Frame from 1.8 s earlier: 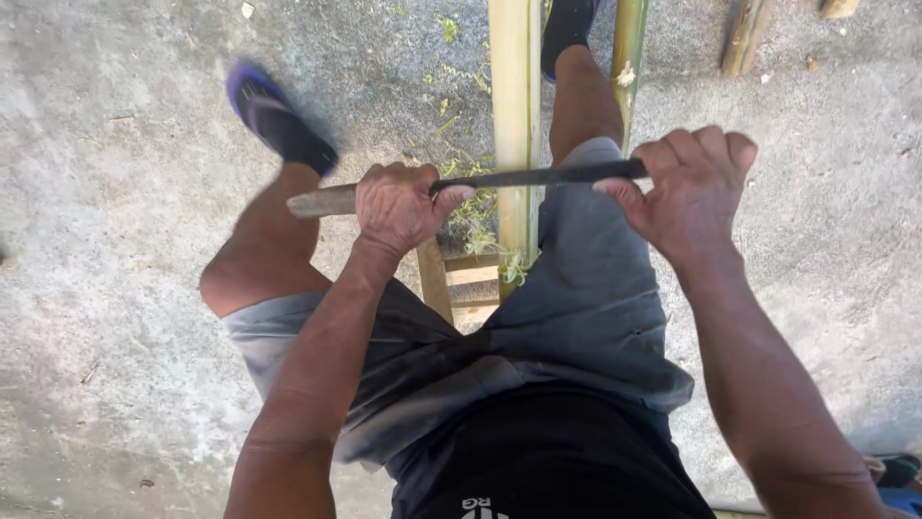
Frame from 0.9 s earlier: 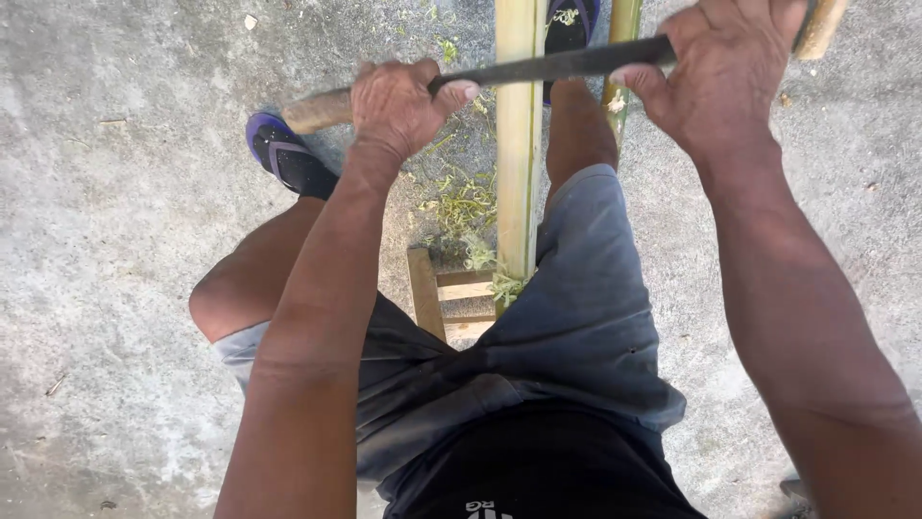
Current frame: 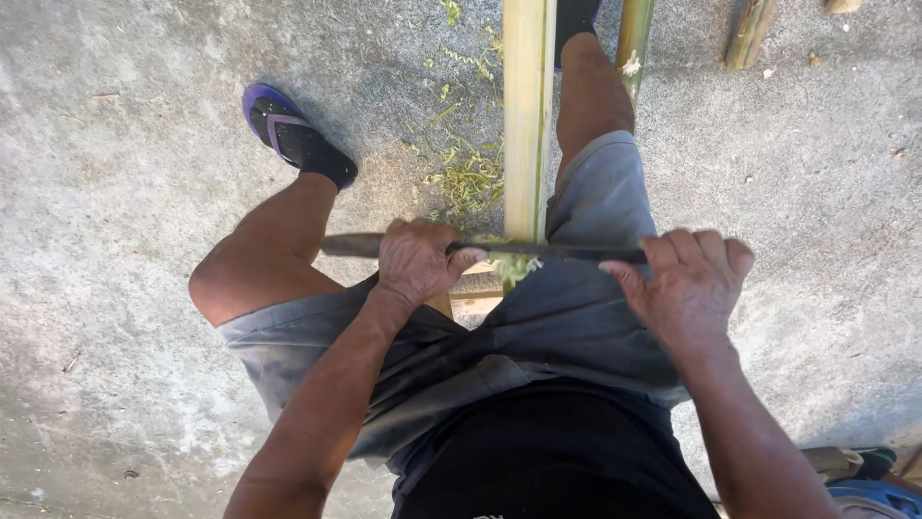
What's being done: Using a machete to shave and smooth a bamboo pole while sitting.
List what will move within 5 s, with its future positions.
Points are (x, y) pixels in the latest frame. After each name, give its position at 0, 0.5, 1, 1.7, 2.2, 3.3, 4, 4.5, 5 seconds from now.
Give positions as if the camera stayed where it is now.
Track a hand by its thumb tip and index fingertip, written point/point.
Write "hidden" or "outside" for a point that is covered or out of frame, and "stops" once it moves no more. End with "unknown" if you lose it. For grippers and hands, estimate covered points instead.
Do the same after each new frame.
machete with wooden handle: (526, 249) (531, 45) (522, 223) (529, 211) (507, 56) (529, 146) (520, 236) (520, 267) (537, 165)
left hand: (490, 259)/(448, 254) (475, 80)/(429, 93) (475, 231)/(439, 234) (478, 224)/(439, 234) (476, 85)/(417, 105) (487, 171)/(443, 184) (486, 244)/(443, 248) (487, 276)/(451, 277) (486, 180)/(449, 190)
right hand: (603, 266)/(647, 247) (648, 67)/(689, 37) (593, 226)/(638, 208) (603, 216)/(652, 203) (616, 75)/(657, 42) (627, 158)/(667, 143) (611, 239)/(652, 224) (602, 269)/(644, 248) (617, 168)/(661, 150)

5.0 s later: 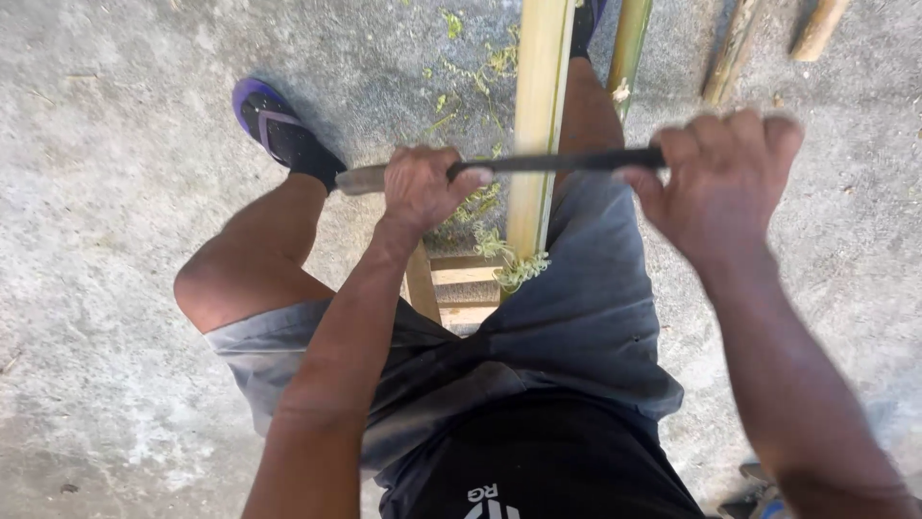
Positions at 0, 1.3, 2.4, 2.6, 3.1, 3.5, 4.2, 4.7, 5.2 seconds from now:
machete with wooden handle: (545, 163) (534, 213) (533, 175) (514, 194) (374, 102) (457, 65) (419, 54) outside outside
pale shaved bamboo pole: (537, 137) (537, 137) (537, 137) (537, 137) (538, 135) (568, 98) (515, 87) (516, 103) (516, 103)
left hand: (493, 175)/(452, 183) (479, 227)/(442, 229) (493, 210)/(444, 216) (473, 227)/(443, 242) (377, 162)/(386, 198) (442, 150)/(430, 183) (417, 155)/(416, 188) (467, 37)/(428, 67) (475, 14)/(430, 32)
right hand: (624, 169)/(667, 154) (610, 229)/(652, 208) (619, 186)/(663, 157) (592, 197)/(636, 139) (529, 314)/(491, 270) (511, 306)/(510, 304) (462, 288)/(462, 280) outside outside

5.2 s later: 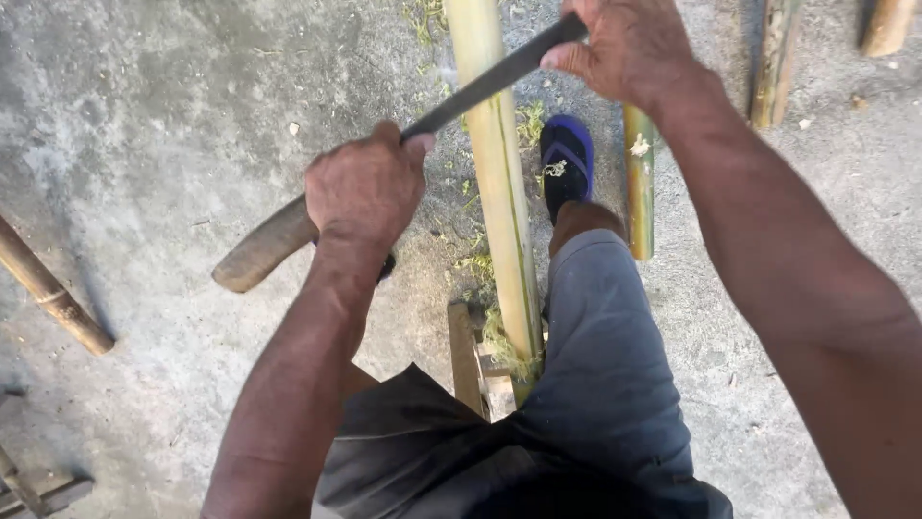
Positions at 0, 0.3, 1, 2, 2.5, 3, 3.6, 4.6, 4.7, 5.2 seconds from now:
machete with wooden handle: (464, 101) (471, 138) (355, 156) (411, 130) (434, 128) (458, 125) (469, 236) (469, 245) (468, 276) (451, 149)
pale shaved bamboo pole: (501, 195) (501, 195) (523, 186) (491, 215) (481, 243) stops
left hand: (431, 157)/(399, 175) (434, 174)/(403, 195) (379, 227)/(393, 254) (400, 207)/(418, 244) unknown
right hand: (543, 87)/(571, 41) (549, 110)/(573, 63) (484, 207)/(490, 173) (497, 156)/(549, 102) unknown

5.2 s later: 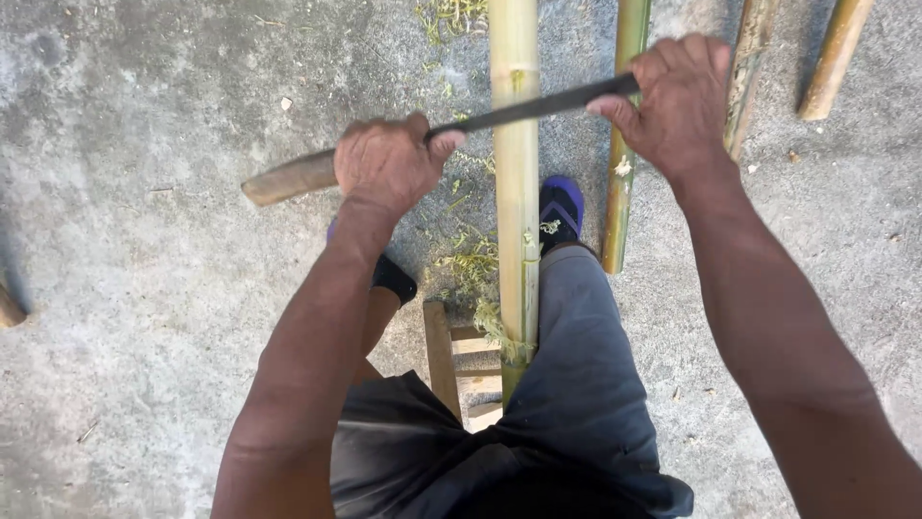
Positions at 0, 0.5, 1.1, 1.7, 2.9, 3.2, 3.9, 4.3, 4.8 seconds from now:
machete with wooden handle: (490, 118) (492, 265) (481, 96) (474, 83) (479, 178) (476, 184) (489, 90) (493, 252) (491, 105)
left hand: (463, 135)/(413, 160) (468, 271)/(422, 284) (464, 117)/(411, 129) (465, 92)/(416, 104) (459, 195)/(411, 216) (461, 201)/(412, 221) (456, 116)/(409, 139) (467, 265)/(420, 284) (457, 129)/(415, 138)
right hand: (595, 116)/(641, 94) (585, 252)/(622, 229) unknown

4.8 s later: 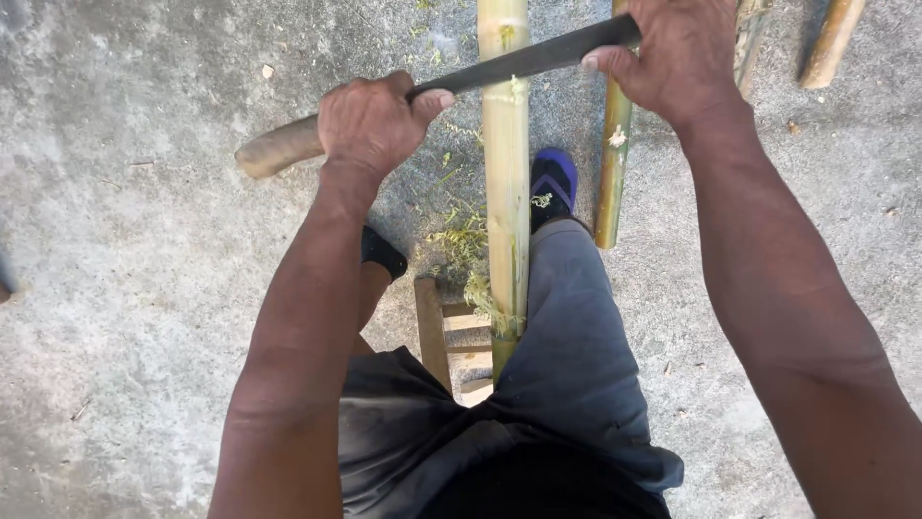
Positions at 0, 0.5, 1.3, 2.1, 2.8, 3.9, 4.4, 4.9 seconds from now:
machete with wooden handle: (490, 72) (492, 241) (493, 169) (496, 132) (491, 86) (491, 102) (491, 75) (510, 128)
pale shaved bamboo pole: (507, 185) (507, 185) (507, 185) (507, 185) (507, 185) (504, 163) (502, 170) (506, 172)
left hand: (455, 96)/(413, 109) (459, 257)/(416, 271) (388, 205)/(367, 190) (379, 109)/(362, 131) (378, 93)/(357, 105) (382, 120)/(376, 116) (382, 94)/(377, 92) (391, 104)/(379, 115)
right hand: (589, 69)/(624, 49) (579, 243)/(615, 215) (612, 161)/(621, 133) (624, 86)/(636, 77) (634, 60)/(638, 58) (484, 247)/(524, 198) (483, 248)/(515, 198) (482, 262)/(502, 202)

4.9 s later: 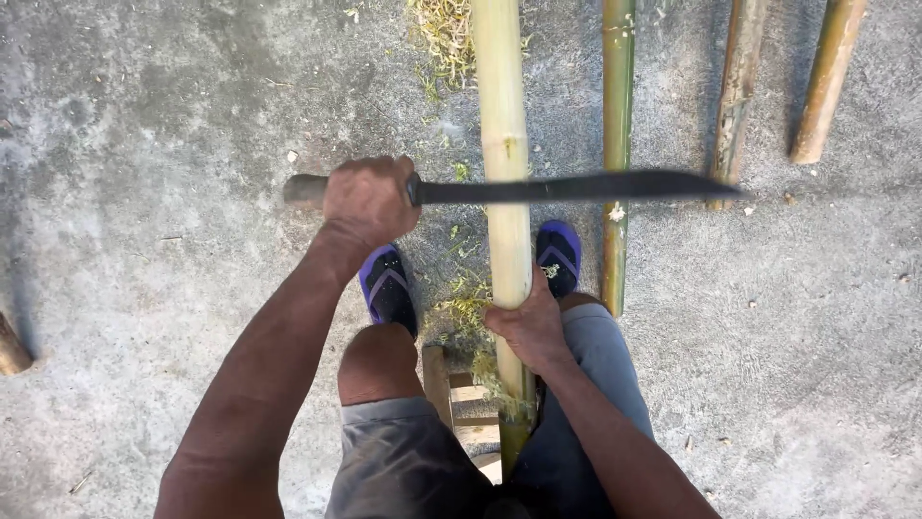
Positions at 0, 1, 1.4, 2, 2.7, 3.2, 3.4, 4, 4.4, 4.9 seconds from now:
machete with wooden handle: (511, 192) (507, 169) (509, 175) (525, 137) (503, 160) (500, 162) (504, 185) (498, 171) (502, 157) (506, 142)
left hand: (402, 173)/(392, 183) (405, 164)/(399, 168) (403, 159)/(398, 161) (405, 152)/(400, 152) (414, 174)/(405, 173) (411, 173)/(402, 171) (416, 177)/(406, 175) (416, 182)/(411, 174) (409, 181)/(406, 171) (414, 169)/(407, 157)
right hand: (488, 315)/(506, 258) (489, 310)/(508, 260) (489, 311)/(509, 260) (492, 312)/(509, 266) (494, 309)/(529, 262) stops

